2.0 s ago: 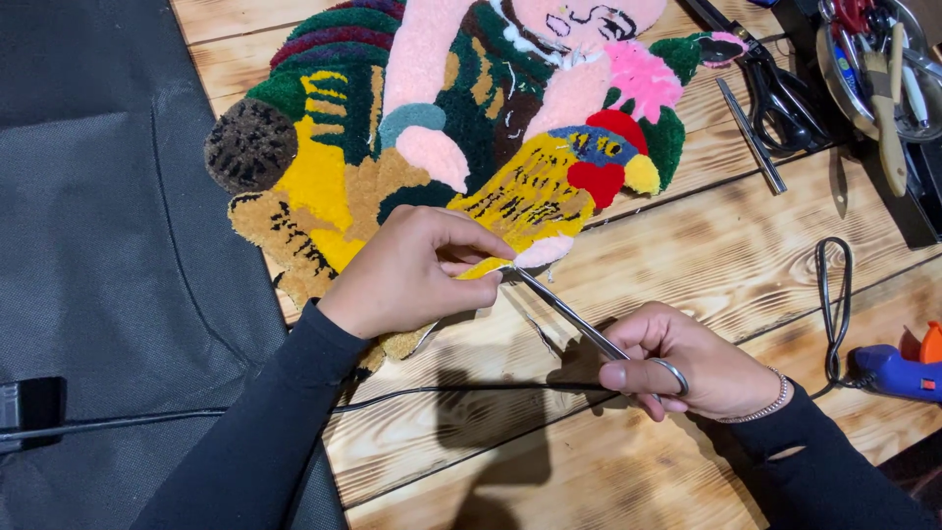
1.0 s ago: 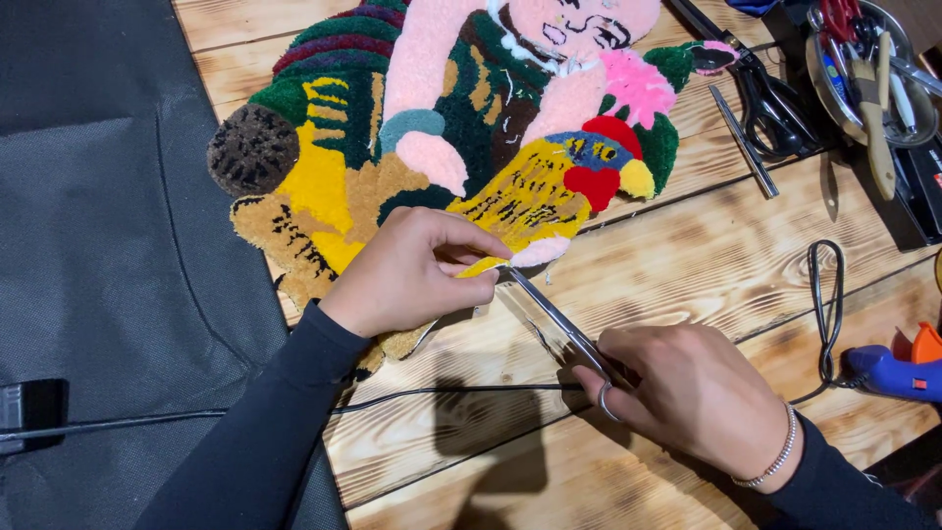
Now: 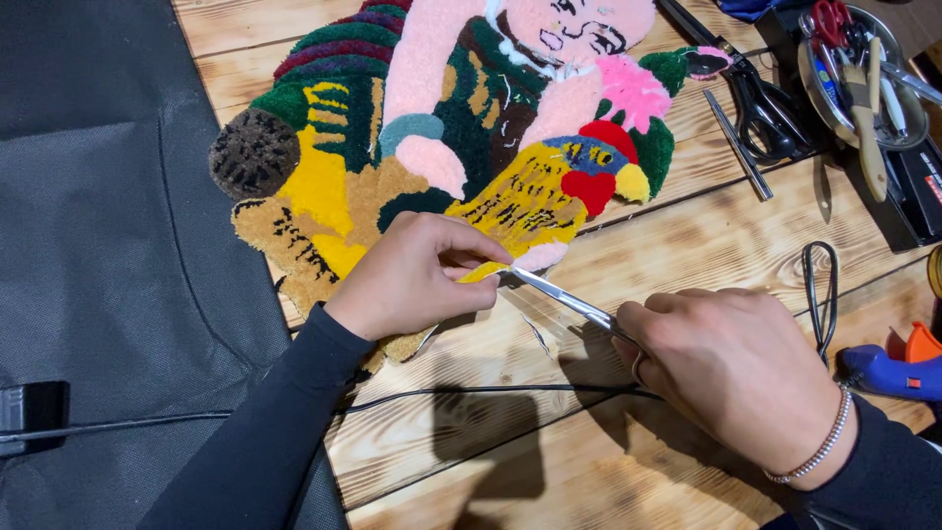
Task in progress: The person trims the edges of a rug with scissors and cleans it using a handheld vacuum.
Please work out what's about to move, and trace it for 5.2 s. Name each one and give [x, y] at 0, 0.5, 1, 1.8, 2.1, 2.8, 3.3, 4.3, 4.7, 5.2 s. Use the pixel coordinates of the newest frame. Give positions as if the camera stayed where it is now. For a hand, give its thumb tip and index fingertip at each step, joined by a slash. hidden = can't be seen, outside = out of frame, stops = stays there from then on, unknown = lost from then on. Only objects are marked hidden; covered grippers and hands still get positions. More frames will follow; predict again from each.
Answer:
tufted rug of a child with a rooster: [447, 174] [448, 174] [448, 179] [461, 197] [448, 194] [442, 188] [444, 184] [443, 177] stops
silver scissors: [589, 312] [591, 315] [648, 293] [689, 331] [689, 331] [689, 331] [689, 331] [689, 331] [689, 331] [658, 276]
left hand: [494, 286]/[499, 260] [493, 291]/[499, 262] [495, 285]/[491, 257] [500, 293]/[474, 275] [492, 305]/[471, 286] [497, 325]/[468, 309] [493, 335]/[473, 310] [481, 356]/[480, 316] [475, 360]/[480, 323] [476, 359]/[481, 329]
right hand: [636, 358]/[636, 336] [636, 356]/[651, 340] [661, 348]/[695, 327] [522, 276]/[518, 259] [517, 270]/[505, 263] [543, 313]/[541, 294] [578, 294]/[571, 271] [549, 305]/[551, 289] [561, 312]/[561, 299] [643, 309]/[648, 276]

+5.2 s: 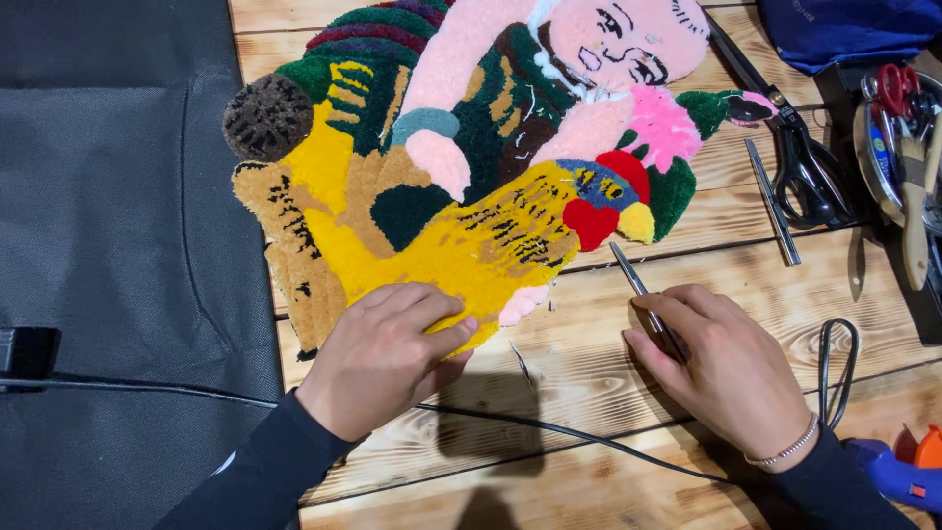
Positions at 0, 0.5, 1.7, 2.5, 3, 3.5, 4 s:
tufted rug of a child with a rooster: [450, 175] [455, 177] [460, 183] [464, 172] [460, 155] stops
silver scissors: [651, 306] [679, 328] [668, 330] [647, 311] [589, 304] [587, 285] [579, 288]
left hand: [458, 362]/[467, 332] [462, 365]/[471, 328] [456, 356]/[468, 310] [469, 266]/[490, 214] [468, 241]/[501, 211] [480, 258]/[518, 211] [480, 256]/[514, 227]
right hand: [633, 338]/[642, 306] [675, 355]/[698, 334] [658, 346]/[664, 332] [634, 327]/[634, 328] [622, 356]/[588, 337] [598, 325]/[622, 304] [587, 328]/[617, 316]

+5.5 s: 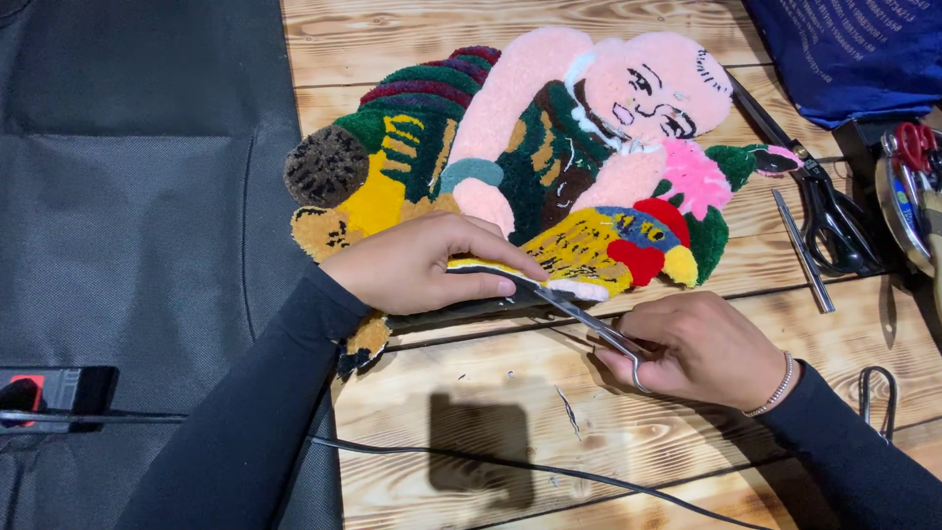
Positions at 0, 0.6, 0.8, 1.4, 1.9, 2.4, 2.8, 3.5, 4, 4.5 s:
right hand: [606, 363]/[634, 354] [610, 352]/[626, 341] [616, 350]/[628, 340] [614, 359]/[650, 348] [613, 362]/[648, 351] [625, 358]/[644, 341] [619, 363]/[651, 348] [613, 366]/[656, 351] [609, 364]/[648, 352] [617, 367]/[657, 350]

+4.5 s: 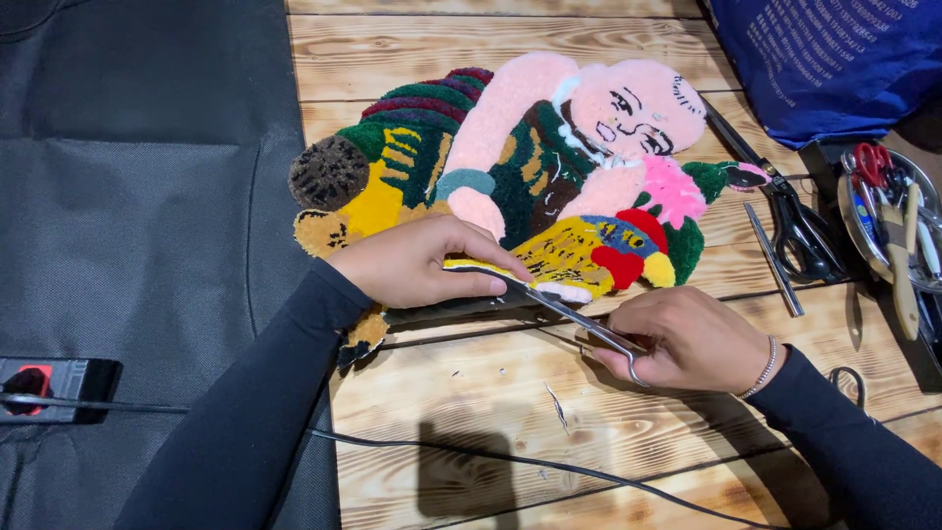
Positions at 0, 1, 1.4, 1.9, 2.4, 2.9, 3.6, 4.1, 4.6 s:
right hand: [603, 364]/[641, 348] [599, 361]/[636, 343] [598, 355]/[627, 339] [613, 351]/[620, 328] [609, 350]/[629, 331] [608, 352]/[631, 332] [614, 349]/[621, 326] stops

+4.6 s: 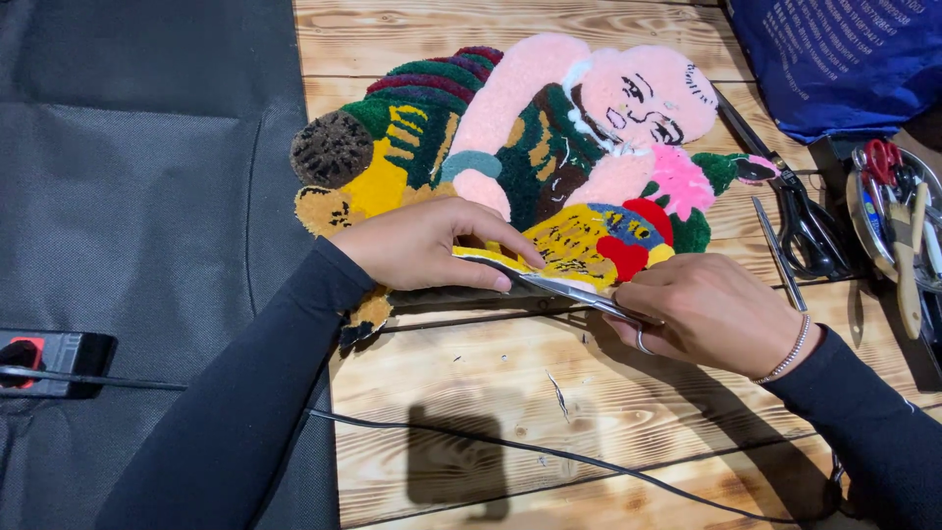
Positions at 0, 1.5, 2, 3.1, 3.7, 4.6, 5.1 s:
left hand: [508, 293]/[539, 268] [503, 284]/[524, 265] [503, 285]/[526, 268] [502, 286]/[525, 267] [502, 287]/[525, 269] [498, 288]/[524, 268] [481, 289]/[516, 265]
right hand: [626, 336]/[627, 314] [618, 332]/[635, 310] [619, 343]/[622, 315] [615, 332]/[621, 309] [608, 333]/[621, 308] [609, 328]/[620, 306] [602, 326]/[624, 306]

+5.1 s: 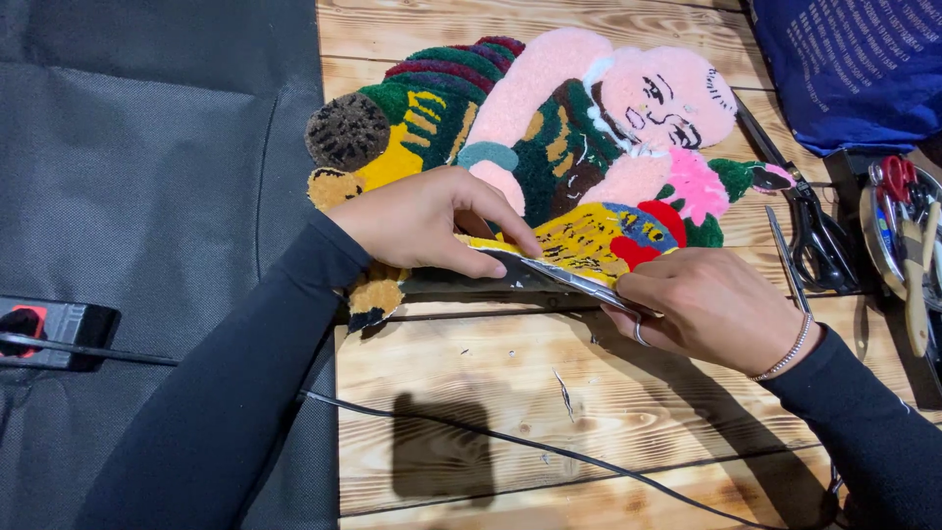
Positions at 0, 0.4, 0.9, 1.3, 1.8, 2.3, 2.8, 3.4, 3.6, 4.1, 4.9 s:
left hand: [499, 279]/[535, 257] [498, 278]/[528, 253] [497, 278]/[525, 255] [497, 277]/[522, 257] [497, 277]/[521, 256] [499, 273]/[517, 255] stops
right hand: [615, 324]/[638, 305] [617, 325]/[637, 302] [624, 323]/[640, 303] [619, 330]/[633, 306] [627, 323]/[636, 307] [612, 328]/[634, 305] [617, 331]/[634, 306] [622, 331]/[632, 308] [616, 326]/[636, 306] [616, 331]/[633, 303] [642, 320]/[637, 303]

